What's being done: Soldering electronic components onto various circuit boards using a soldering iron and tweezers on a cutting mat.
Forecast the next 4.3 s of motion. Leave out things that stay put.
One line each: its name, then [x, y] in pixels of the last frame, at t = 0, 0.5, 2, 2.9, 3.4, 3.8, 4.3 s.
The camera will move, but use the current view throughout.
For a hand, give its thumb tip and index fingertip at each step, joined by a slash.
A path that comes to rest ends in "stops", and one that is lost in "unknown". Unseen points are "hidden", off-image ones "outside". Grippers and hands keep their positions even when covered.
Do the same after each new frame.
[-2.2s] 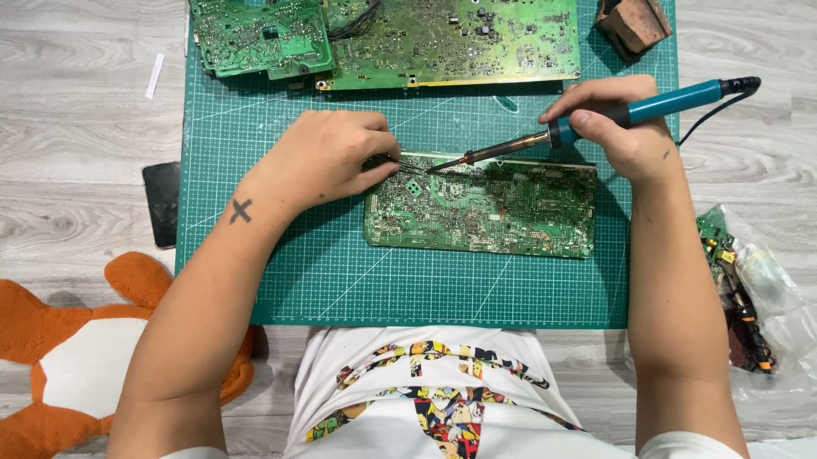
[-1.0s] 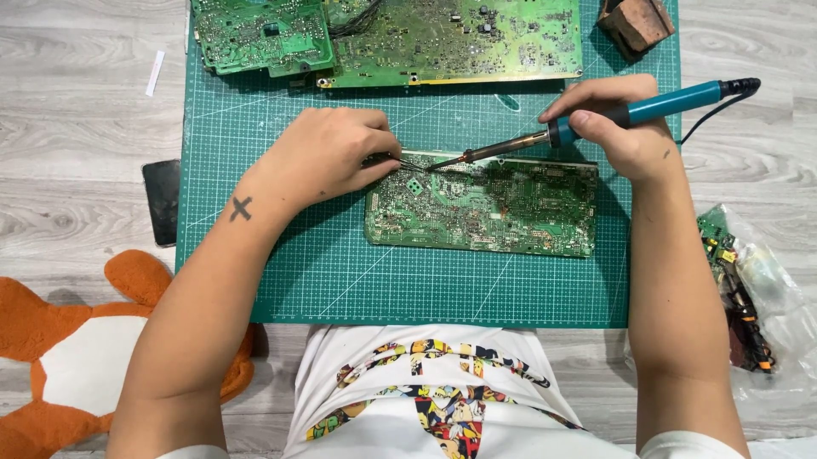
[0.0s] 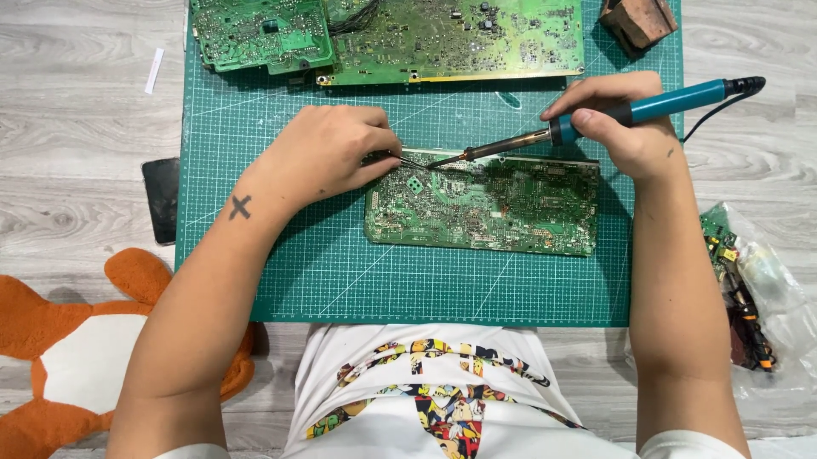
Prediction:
teal soldering iron: [576, 126] [576, 126] [576, 126] [575, 149] [567, 155] [566, 155] [560, 158]
left hand: [389, 157]/[389, 150] [388, 156]/[390, 150] [389, 157]/[391, 151] [383, 244]/[423, 143] [367, 231]/[418, 143] [366, 238]/[417, 145] [382, 197]/[403, 131]
right hand: [577, 125]/[551, 111] [580, 124]/[553, 110] [577, 125]/[554, 112] [581, 143]/[551, 146] [569, 151]/[543, 152] [565, 156]/[538, 155] [560, 160]/[533, 157]

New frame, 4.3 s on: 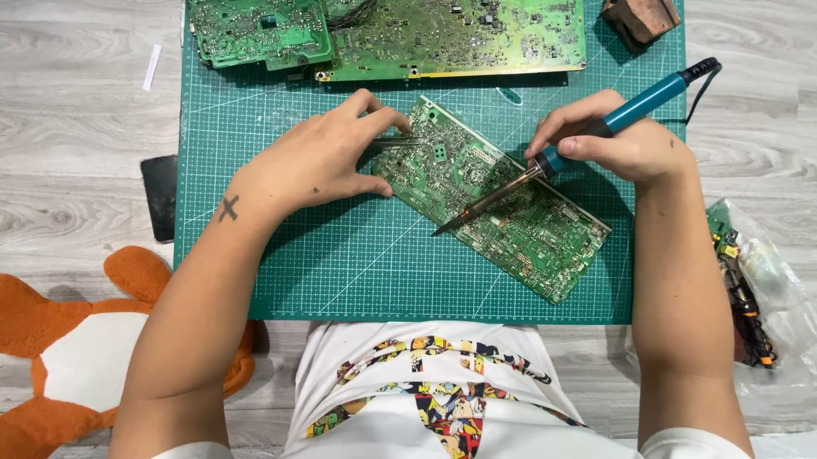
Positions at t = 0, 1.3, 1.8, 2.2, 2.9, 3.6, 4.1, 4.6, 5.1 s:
teal soldering iron: [562, 153] [558, 159] [566, 158] [568, 154] [576, 136] [598, 107] [585, 114] stops
narrow green circuit board: [489, 200] [489, 207] [479, 206] [477, 195] [474, 185] stops
left hand: [381, 194]/[402, 126] [385, 158]/[392, 121] [372, 161]/[397, 117] [372, 133]/[394, 101] [387, 139]/[397, 107] [389, 156]/[391, 150] stops
right hand: [562, 155]/[534, 153] [558, 164]/[527, 158] [568, 158]/[538, 159] [570, 155]/[542, 153] [573, 123]/[545, 123] [614, 73]/[577, 92] [586, 92]/[564, 99] stops

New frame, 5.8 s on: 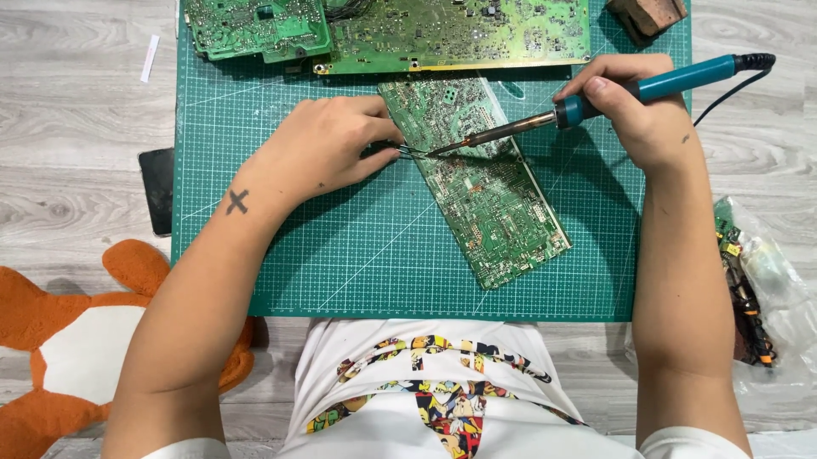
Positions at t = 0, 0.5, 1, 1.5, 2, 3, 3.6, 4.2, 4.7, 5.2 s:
teal soldering iron: [585, 108] [585, 108] [577, 108] [602, 96] [589, 98] [584, 98] [587, 96] [592, 85] [601, 81] [596, 86]
metal tweezers: [383, 147] [381, 146] [381, 145] [381, 144] [380, 142] [380, 134] [388, 129] [366, 119] [366, 119] [379, 117]
left hand: [388, 148]/[390, 139] [387, 149]/[390, 138] [388, 147]/[390, 138] [388, 145]/[390, 137] [387, 144]/[390, 135] [386, 137]/[385, 130] [407, 132]/[408, 98] [482, 436]/[486, 446] [499, 446]/[505, 449] [380, 123]/[378, 102]
right hand: [585, 89]/[562, 92] [587, 88]/[565, 93] [580, 91]/[559, 93] [618, 69]/[582, 78] [595, 81]/[568, 82] [589, 79]/[565, 81] [591, 70]/[563, 81] [594, 60]/[563, 72] [622, 47]/[568, 67] [565, 113]/[561, 73]

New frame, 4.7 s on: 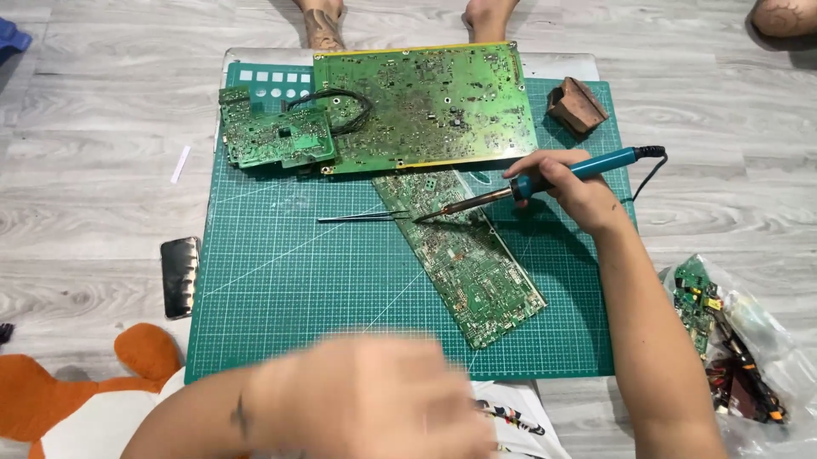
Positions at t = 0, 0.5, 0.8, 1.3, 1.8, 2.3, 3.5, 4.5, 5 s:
teal soldering iron: [532, 182] [532, 185] [527, 178] [523, 178] [523, 178] [519, 199] [499, 222] [536, 171] [533, 173]
narrow green circuit board: [461, 256] [461, 256] [461, 256] [461, 256] [461, 256] [449, 256] [428, 269] stops
metal tweezers: [363, 218] [375, 217] [370, 216] [370, 225] [370, 224] [371, 216] [383, 221] stops
left hand: [464, 436]/[467, 434] [376, 222]/[374, 207] [370, 217]/[364, 215] [376, 226]/[372, 220] [377, 227]/[372, 220] [376, 220]/[370, 215] [389, 217]/[387, 221] [384, 221]/[386, 213] [384, 222]/[386, 213]
right hand: [539, 161]/[509, 175] [514, 206]/[507, 179] [505, 191]/[500, 177] [503, 188]/[498, 177] [506, 184]/[498, 180] [503, 207]/[492, 206] [484, 236]/[473, 232] [523, 176]/[511, 171] [520, 178]/[510, 173]

